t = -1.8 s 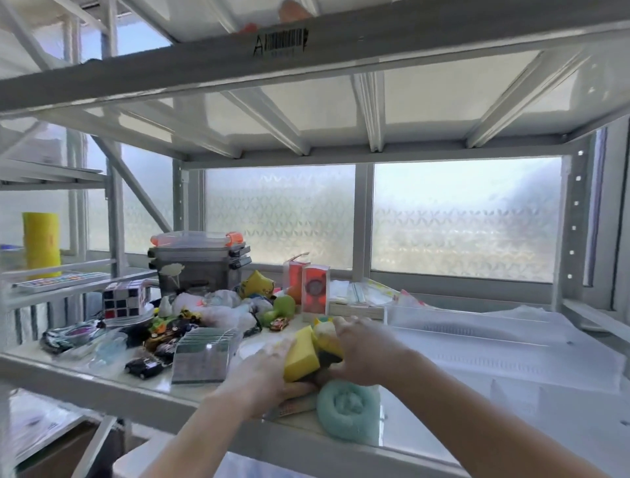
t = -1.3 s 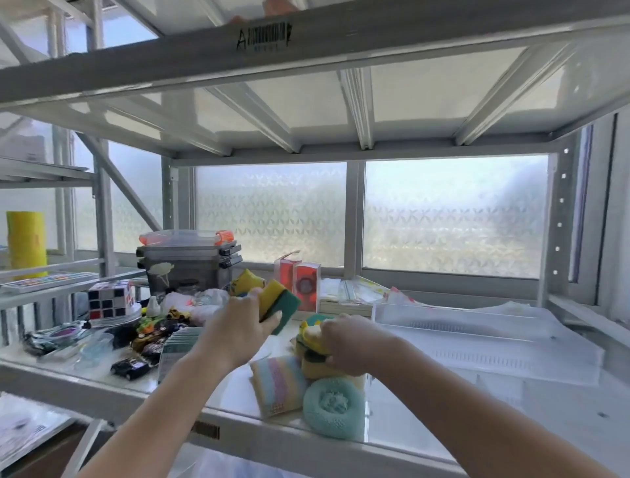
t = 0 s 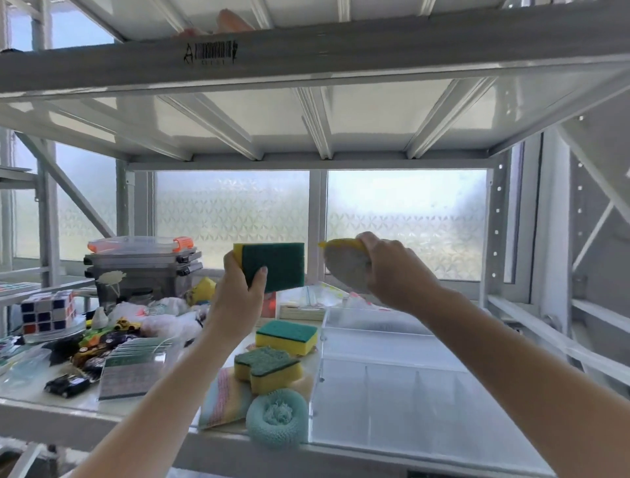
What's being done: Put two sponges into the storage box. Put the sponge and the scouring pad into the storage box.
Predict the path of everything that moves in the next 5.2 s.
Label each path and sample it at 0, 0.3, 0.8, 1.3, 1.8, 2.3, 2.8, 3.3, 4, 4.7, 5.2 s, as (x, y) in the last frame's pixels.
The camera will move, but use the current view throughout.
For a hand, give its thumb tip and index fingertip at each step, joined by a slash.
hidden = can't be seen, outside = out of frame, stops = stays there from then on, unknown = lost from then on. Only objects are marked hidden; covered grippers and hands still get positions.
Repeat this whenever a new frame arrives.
yellow and green rectangular sponge: (270, 266) (375, 281) (461, 319) (466, 324) (467, 326) (447, 325) stops
round gray and yellow sponge: (348, 264) (471, 283) (524, 380) (507, 399) (511, 403) (516, 394) stops
wavy green and yellow sponge: (268, 368) (268, 368) (268, 368) (268, 368) (268, 368) (268, 368) (268, 368) (252, 364) (265, 315) (395, 283) (481, 385)
pastel striped scouring pad: (226, 398) (226, 398) (226, 398) (226, 398) (226, 398) (226, 398) (226, 398) (225, 399) (222, 365) (318, 302) (349, 297)
left hand: (263, 263)/(250, 256) (357, 279)/(351, 268) (436, 316)/(423, 283) (439, 329)/(435, 302) (451, 329)/(453, 300) (444, 320)/(438, 284) (276, 334)/(273, 318) (247, 404)/(235, 346) (231, 349)/(213, 331) (301, 301)/(295, 290) (328, 301)/(328, 288)
right hand: (366, 262)/(357, 240) (494, 281)/(472, 250) (528, 350)/(488, 327) (500, 368)/(479, 355) (491, 396)/(478, 355) (470, 364)/(461, 319) (324, 343)/(324, 303) (241, 379)/(272, 337) (259, 334)/(278, 297) (392, 297)/(399, 264) (487, 399)/(460, 370)

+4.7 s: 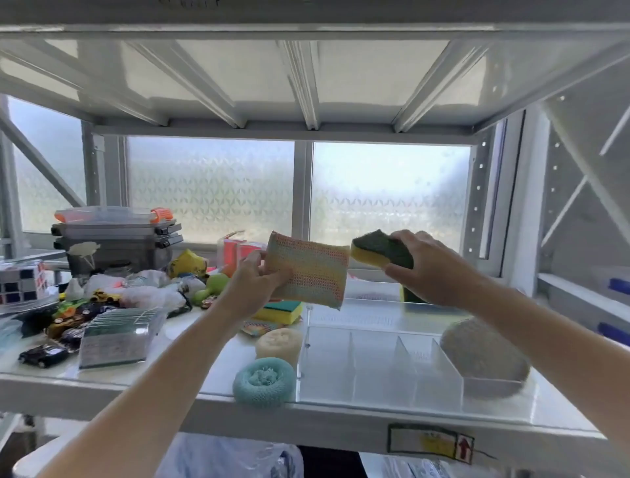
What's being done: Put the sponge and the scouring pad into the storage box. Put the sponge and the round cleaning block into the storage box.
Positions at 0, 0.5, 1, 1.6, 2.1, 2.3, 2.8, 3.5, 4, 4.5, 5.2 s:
wavy green and yellow sponge: (381, 252) (459, 345) (432, 358) (445, 349) stops
pastel striped scouring pad: (306, 270) (337, 265) (338, 268) (333, 261) (354, 276) (361, 283) (353, 302) stops
yellow and green rectangular sponge: (280, 311) (280, 311) (280, 311) (280, 311) (280, 311) (280, 311) (280, 311) (280, 311) (284, 305) (266, 260) (318, 275)
round beige scrubber: (279, 346) (279, 346) (279, 346) (279, 346) (279, 346) (279, 346) (279, 346) (279, 346) (288, 357) (322, 332) (380, 291)
left hand: (288, 270)/(281, 259) (314, 270)/(314, 257) (314, 271)/(316, 258) (310, 266)/(310, 251) (330, 275)/(340, 249) (337, 285)/(342, 270) (299, 271)/(299, 254) (255, 317)/(254, 278) (273, 319)/(278, 285) (274, 277)/(256, 249) (318, 303)/(308, 260)
right hand: (379, 265)/(385, 234) (463, 357)/(439, 333) (432, 366)/(413, 352) (416, 320)/(405, 289) (420, 327)/(409, 292) (418, 332)/(405, 294) (385, 317)/(375, 282) (249, 340)/(261, 322) (254, 352)/(273, 340) (249, 311)/(267, 298) (373, 306)/(390, 310)

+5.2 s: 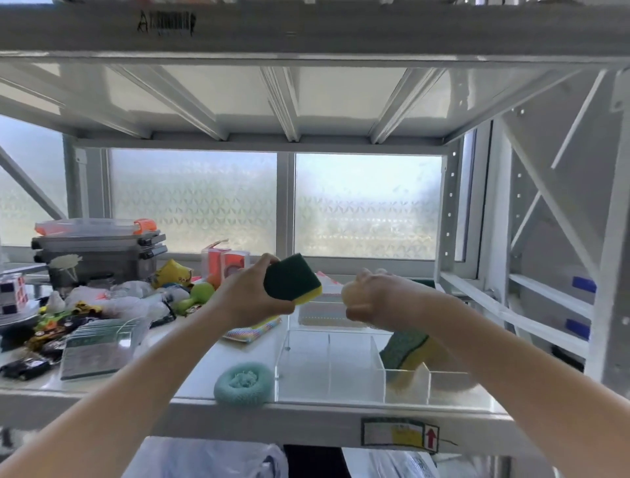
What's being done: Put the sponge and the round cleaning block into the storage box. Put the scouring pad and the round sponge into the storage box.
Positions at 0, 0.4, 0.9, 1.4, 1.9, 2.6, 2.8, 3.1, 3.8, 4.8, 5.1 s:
yellow and green rectangular sponge: (292, 281) (294, 278) (291, 288) (294, 288) (334, 276) (422, 277) (421, 281) (422, 291) (421, 300) (414, 304) (414, 304)
round beige scrubber: (351, 294) (355, 330) (347, 349) (350, 355) (351, 359) stops
left hand: (293, 307)/(284, 267) (293, 304)/(286, 263) (292, 314)/(283, 272) (296, 314)/(287, 271) (341, 301)/(330, 255) (429, 296)/(415, 256) (427, 297)/(415, 259) (422, 297)/(424, 272) (410, 296)/(425, 285) (362, 280)/(364, 258) (276, 290)/(276, 276)
right hand: (345, 308)/(360, 311) (334, 345)/(335, 302) (330, 368)/(327, 332) (330, 364)/(327, 327) (411, 319)/(406, 290) (484, 331)/(475, 303) (481, 334)/(473, 306) (476, 337)/(471, 311) (479, 342)/(472, 315) (452, 309)/(447, 282) (357, 295)/(357, 268)

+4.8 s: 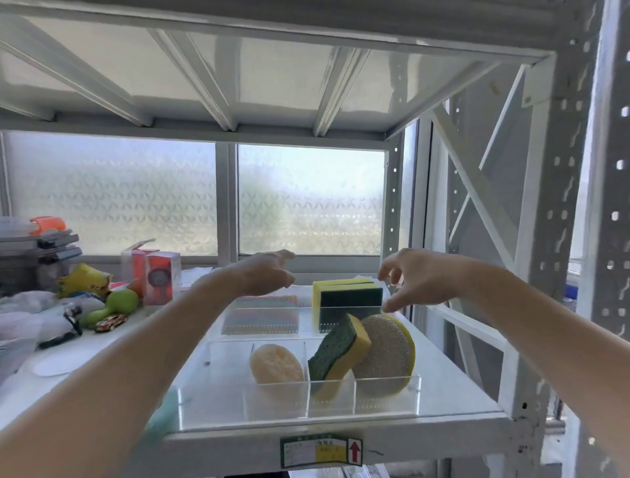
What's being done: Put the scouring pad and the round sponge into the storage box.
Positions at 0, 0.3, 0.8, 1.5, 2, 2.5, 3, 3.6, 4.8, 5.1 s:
round teal mesh scrubber: (163, 414) (163, 414) (163, 414) (133, 411) (122, 387) (199, 326) (222, 341) (222, 366) (210, 373) (210, 373)
rainbow diagonal-striped scouring pad: (166, 341) (166, 341) (166, 341) (141, 344) (157, 317) (241, 245) (299, 245) (280, 264) (265, 310) (265, 310)
left hand: (290, 282)/(296, 258) (188, 298)/(192, 281) (101, 354)/(103, 341) (148, 420)/(162, 374) (137, 407)/(136, 365) (224, 335)/(202, 322) (238, 354)/(232, 320) (244, 357)/(252, 332) (232, 294)/(227, 273) (247, 283)/(236, 269)
right hand: (377, 311)/(375, 281) (276, 300)/(282, 269) (130, 344)/(148, 313) (145, 359)/(161, 339) (161, 286)/(157, 287) (258, 211)/(254, 209) (311, 215)/(306, 211) (285, 229)/(276, 231) (253, 273)/(256, 254) (283, 264)/(298, 250)

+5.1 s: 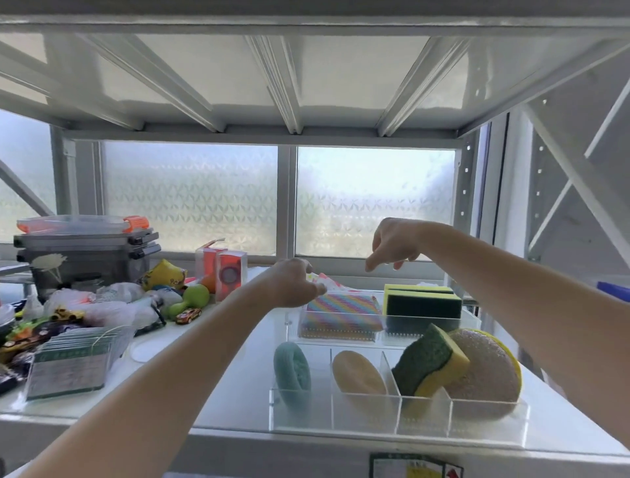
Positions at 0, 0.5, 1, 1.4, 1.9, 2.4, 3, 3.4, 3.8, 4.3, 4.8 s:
rainbow diagonal-striped scouring pad: (342, 315) (342, 315) (340, 318) (338, 300) (336, 289) (341, 306) (332, 298) (335, 296) (335, 297) (353, 294) (353, 294)
left hand: (327, 286)/(312, 271) (321, 290)/(313, 299) (324, 298)/(319, 306) (318, 294)/(316, 293) (329, 305)/(313, 268) (328, 305)/(319, 262) (322, 307)/(324, 275) (320, 303)/(329, 272) (317, 300)/(327, 275) (333, 292)/(332, 249) (389, 309)/(380, 265)
right hand: (363, 268)/(376, 255) (342, 293)/(358, 282) (336, 302)/(358, 296) (331, 295)/(356, 300) (343, 296)/(356, 295) (362, 307)/(368, 290) (348, 309)/(353, 284) (353, 307)/(357, 288) (354, 312)/(355, 291) (355, 299)/(359, 258) (431, 289)/(433, 256)

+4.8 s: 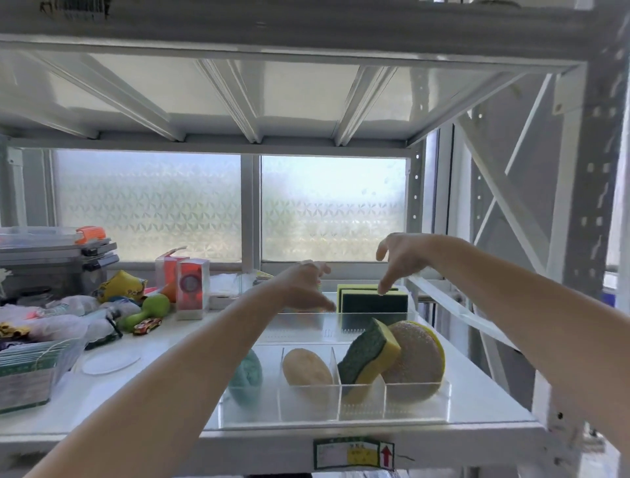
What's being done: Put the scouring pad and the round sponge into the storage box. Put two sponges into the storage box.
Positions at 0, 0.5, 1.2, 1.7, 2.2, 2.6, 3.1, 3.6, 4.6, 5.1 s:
yellow and green rectangular sponge: (366, 289) (366, 289) (371, 280) (378, 262) (370, 270) (372, 298) (370, 305) (371, 303) (389, 309) (389, 309)
yellow and green rectangular sponge: (374, 309) (374, 309) (374, 298) (381, 284) (377, 280) (374, 276) (373, 285) (373, 284) (392, 294) (392, 294)
left hand: (336, 307)/(330, 267) (365, 304)/(348, 268) (366, 305)/(357, 274) (375, 298)/(369, 253) (355, 265)/(344, 242) (358, 300)/(353, 269) (356, 309)/(351, 279) (364, 309)/(354, 277) (405, 329)/(388, 287) (393, 365)/(386, 309)
right hand: (373, 287)/(377, 257) (406, 301)/(411, 274) (392, 310)/(383, 275) (384, 253)/(388, 265) (381, 266)/(379, 257) (387, 300)/(382, 279) (383, 310)/(379, 286) (387, 309)/(374, 279) (403, 296)/(404, 278) (409, 341)/(406, 316)

